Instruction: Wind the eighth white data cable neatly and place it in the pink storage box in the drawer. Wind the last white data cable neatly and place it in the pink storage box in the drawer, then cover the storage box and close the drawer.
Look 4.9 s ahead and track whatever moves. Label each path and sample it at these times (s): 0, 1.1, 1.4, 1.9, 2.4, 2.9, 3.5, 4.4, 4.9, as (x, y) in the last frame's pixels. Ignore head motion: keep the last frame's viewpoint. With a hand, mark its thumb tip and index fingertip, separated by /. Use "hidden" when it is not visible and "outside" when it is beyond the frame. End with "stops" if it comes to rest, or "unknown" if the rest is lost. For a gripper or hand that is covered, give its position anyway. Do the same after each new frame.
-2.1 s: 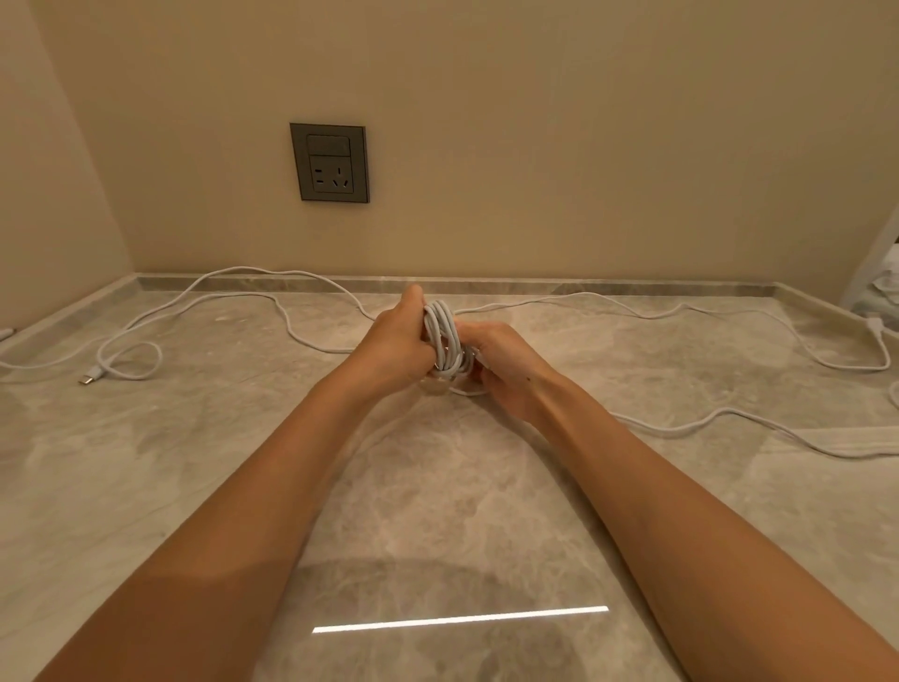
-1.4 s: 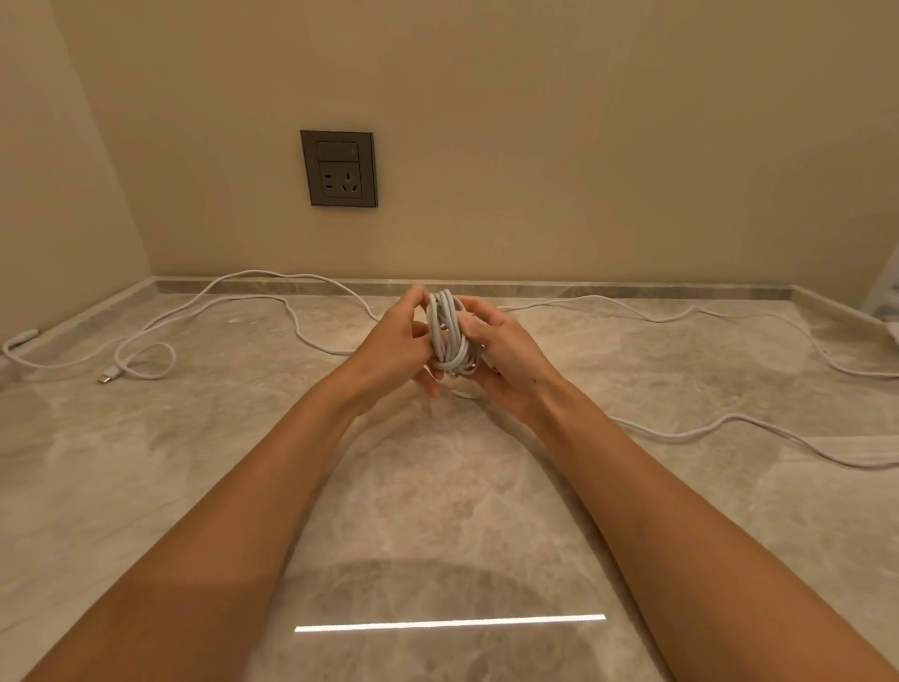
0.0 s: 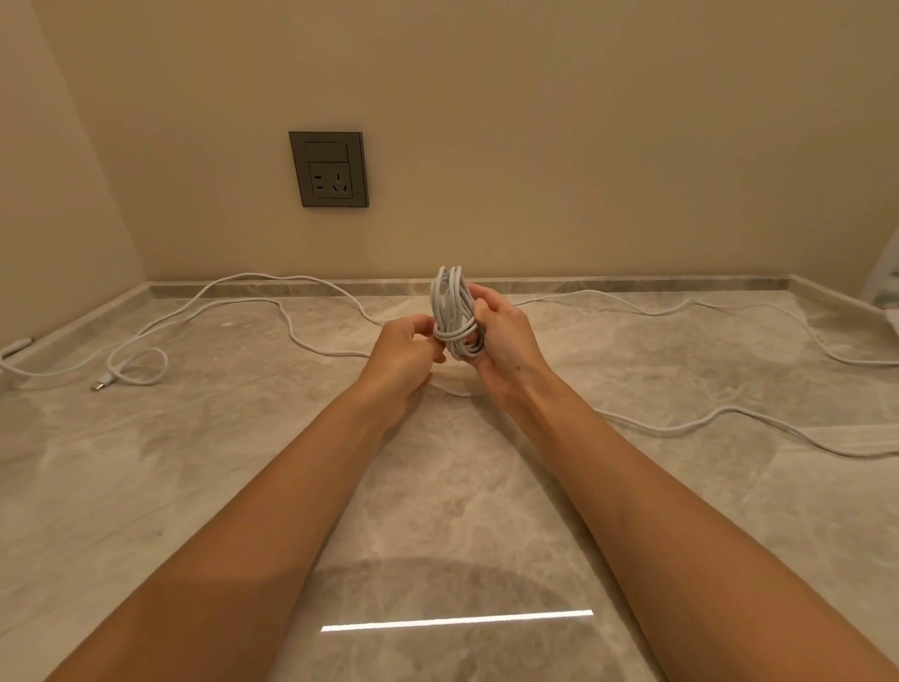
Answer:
white data cable: (455, 314) (446, 318) (438, 322) (430, 336) (520, 415) outside outside outside outside
left hand: (444, 346)/(463, 332) (439, 364)/(456, 372) (445, 363)/(454, 361) (406, 329)/(415, 331) (476, 402)/(480, 400) outside outside outside outside
right hand: (472, 308)/(446, 288) (466, 305)/(444, 297) (458, 304)/(445, 298) (441, 311)/(430, 306) (525, 392)/(512, 386) outside outside outside outside

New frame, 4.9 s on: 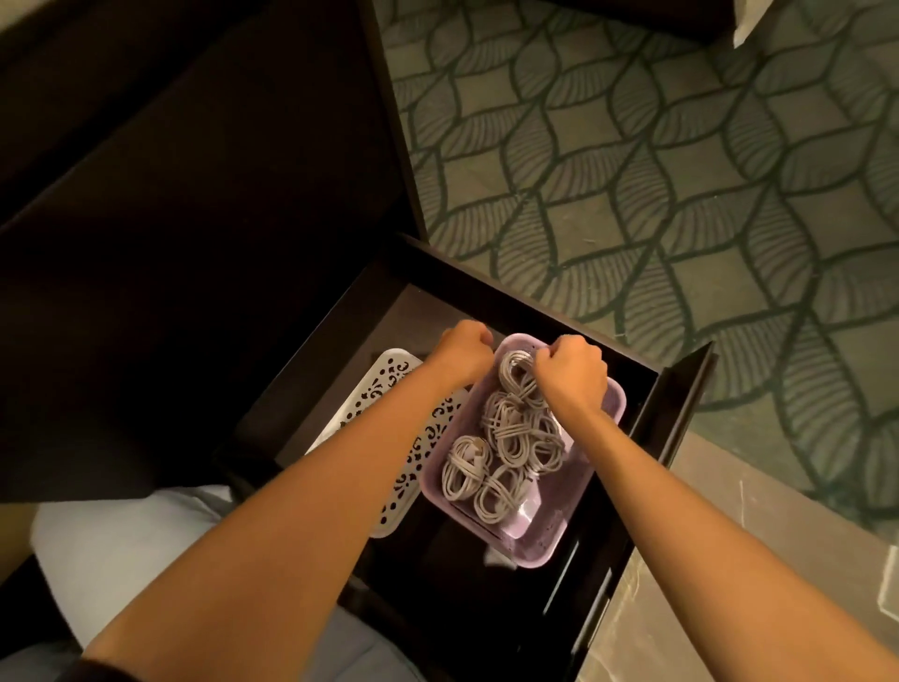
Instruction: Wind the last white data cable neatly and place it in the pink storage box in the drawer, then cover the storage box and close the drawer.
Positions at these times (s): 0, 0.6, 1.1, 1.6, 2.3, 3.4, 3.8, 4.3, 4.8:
left hand: (481, 354)/(499, 353) outside outside outside outside outside outside unknown
right hand: (554, 349)/(553, 357) outside outside outside outside unknown

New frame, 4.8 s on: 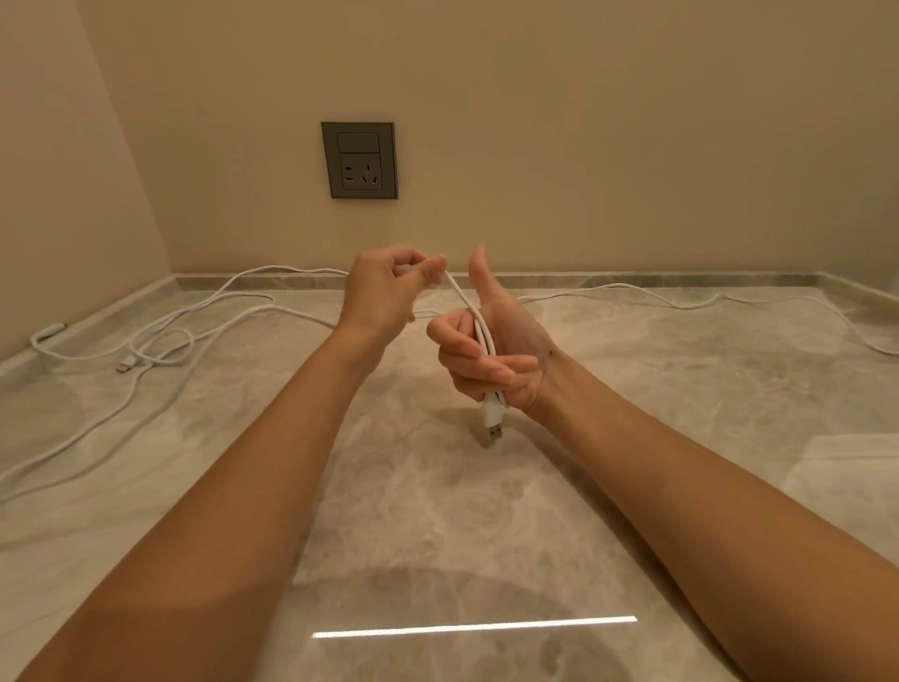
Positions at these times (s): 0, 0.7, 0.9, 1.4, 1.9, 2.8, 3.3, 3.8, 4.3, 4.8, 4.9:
white data cable: (302, 316) (319, 391) (293, 388) (472, 332) (535, 329) (499, 353) (525, 337) (552, 337) (491, 361) (515, 335) (519, 329)
left hand: (446, 252)/(448, 274) (538, 369)/(510, 404) (500, 344)/(480, 361) (454, 263)/(452, 290) (515, 356)/(511, 389) (469, 257)/(459, 295) (494, 330)/(493, 363) (527, 378)/(496, 407) (468, 246)/(456, 289) (480, 339)/(474, 370) (483, 354)/(482, 386)
right hand: (453, 249)/(430, 346) (577, 237)/(525, 265) (529, 247)/(500, 303) (444, 248)/(449, 360) (547, 225)/(525, 251) (483, 260)/(477, 379) unknown

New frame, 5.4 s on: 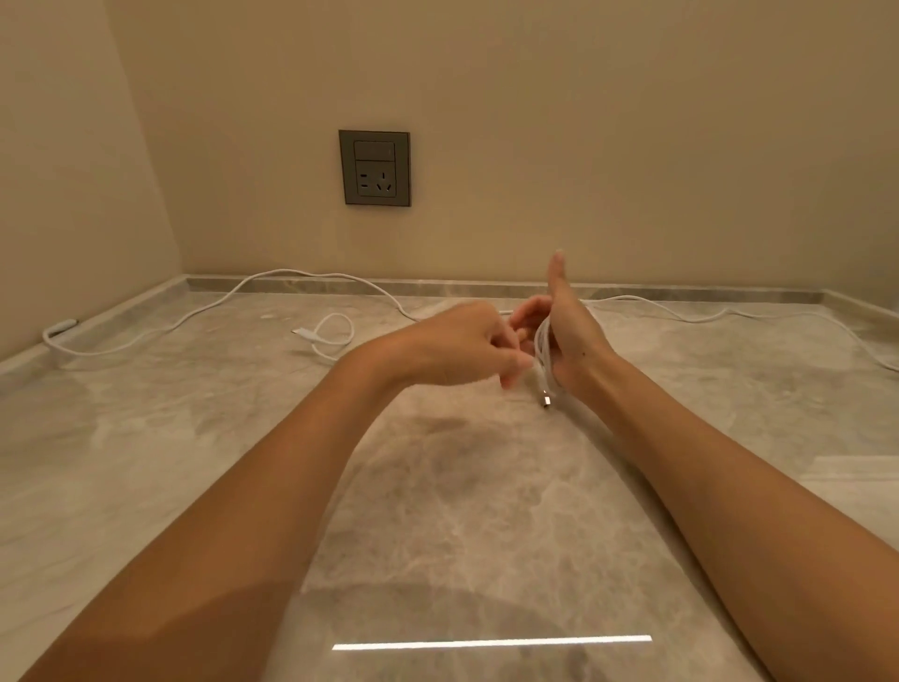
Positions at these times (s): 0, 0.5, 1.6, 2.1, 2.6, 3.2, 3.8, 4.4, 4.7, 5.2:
white data cable: (544, 352) (511, 352) (539, 355) (497, 346) (453, 338) (488, 330) (462, 340) (524, 311) (507, 331) (465, 358)
left hand: (530, 361)/(512, 389) (479, 275)/(461, 323) (465, 362)/(493, 372) unknown
right hand: (558, 252)/(516, 322) (491, 249)/(467, 368) (544, 249)/(562, 310) unknown

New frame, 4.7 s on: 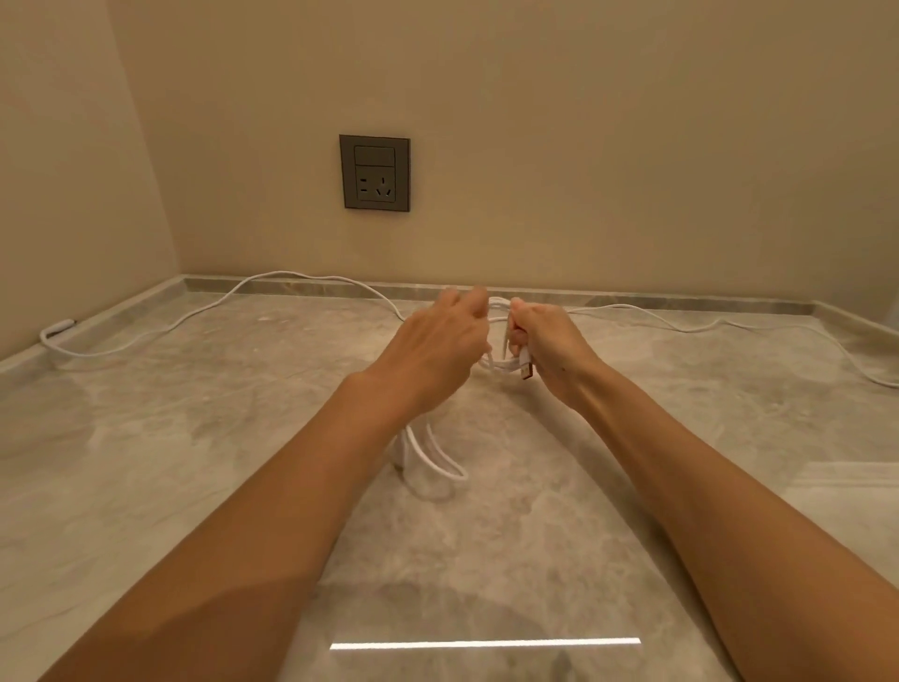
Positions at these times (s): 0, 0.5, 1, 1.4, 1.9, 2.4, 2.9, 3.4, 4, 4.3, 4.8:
white data cable: (503, 340) (461, 366) (438, 369) (476, 312) (487, 327) (489, 369) (493, 364) (501, 320) (493, 351) (484, 364) (475, 366)
left hand: (482, 329)/(480, 331) (456, 305)/(451, 321) (445, 304)/(435, 336) (464, 345)/(465, 366) (462, 385)/(470, 402) (485, 341)/(469, 333) (479, 326)/(468, 341) (481, 382)/(478, 407) (485, 322)/(467, 326) (469, 329)/(460, 343) (458, 326)/(430, 304)
right hand: (512, 301)/(514, 327) (467, 331)/(462, 355) (453, 340)/(461, 358) (508, 294)/(510, 307) (508, 301)/(499, 333) (486, 341)/(485, 363) (495, 334)/(484, 340) (521, 300)/(522, 306) (497, 324)/(494, 342) (487, 344)/(486, 360) (482, 342)/(478, 368)

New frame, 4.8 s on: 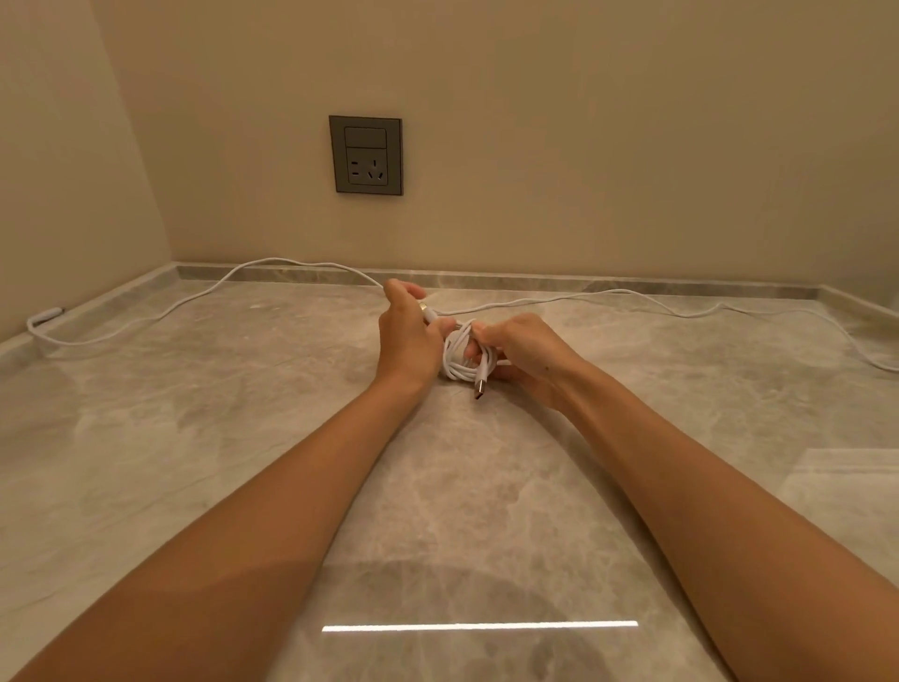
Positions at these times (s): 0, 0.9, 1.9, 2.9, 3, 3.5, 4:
white data cable: (466, 353) (473, 355) (488, 339) (487, 329) (485, 329) (482, 308) (496, 315)
left hand: (450, 312)/(420, 290) (433, 335)/(450, 339) (479, 345)/(480, 314) (479, 337)/(476, 315) (476, 334)/(471, 315) (480, 320)/(445, 311) (474, 340)/(467, 355)
right hand: (474, 328)/(469, 354) (477, 331)/(466, 341) (494, 321)/(485, 326) (494, 315)/(483, 324) (490, 315)/(480, 326) (504, 301)/(494, 307) (512, 314)/(508, 306)

